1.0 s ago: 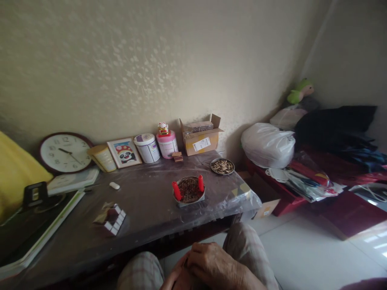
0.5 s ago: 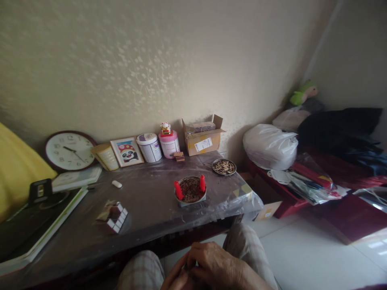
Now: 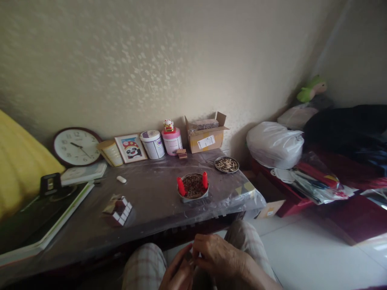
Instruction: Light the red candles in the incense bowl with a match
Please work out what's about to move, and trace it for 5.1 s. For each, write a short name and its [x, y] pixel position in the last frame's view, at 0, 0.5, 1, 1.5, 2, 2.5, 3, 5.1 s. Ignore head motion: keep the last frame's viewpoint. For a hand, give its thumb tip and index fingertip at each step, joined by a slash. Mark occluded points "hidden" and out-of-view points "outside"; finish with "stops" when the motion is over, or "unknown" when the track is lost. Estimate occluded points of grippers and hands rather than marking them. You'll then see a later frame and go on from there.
small brown matchbox: hidden [184, 253] [187, 260] [185, 260] [181, 257] [181, 247] [184, 240] [190, 232]
wooden matchstick: hidden hidden hidden [189, 240] [201, 219] hidden hidden hidden
left hand: [187, 259]/[191, 246] [184, 244]/[188, 229] [189, 247]/[191, 231] [187, 249]/[192, 231] [181, 243]/[185, 235] [180, 234]/[181, 228] [177, 232]/[182, 233] [185, 233]/[189, 227]
right hand: [197, 260]/[193, 261] [197, 233]/[196, 234] [194, 237]/[192, 246] [191, 236]/[191, 238] [201, 224]/[200, 217] [188, 249]/[187, 248] [187, 257]/[182, 261] unknown

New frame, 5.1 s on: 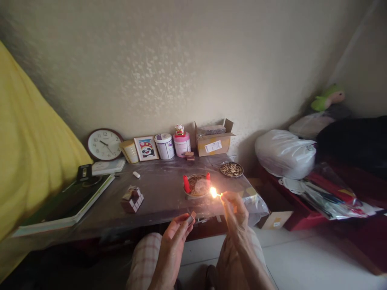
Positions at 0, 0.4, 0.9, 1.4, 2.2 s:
small brown matchbox: [190, 220] [185, 232] [178, 235] stops
wooden matchstick: hidden [225, 190] [219, 181] [214, 175] [212, 173]
left hand: [186, 219]/[190, 216] [182, 232]/[183, 229] [172, 237]/[174, 233] stops

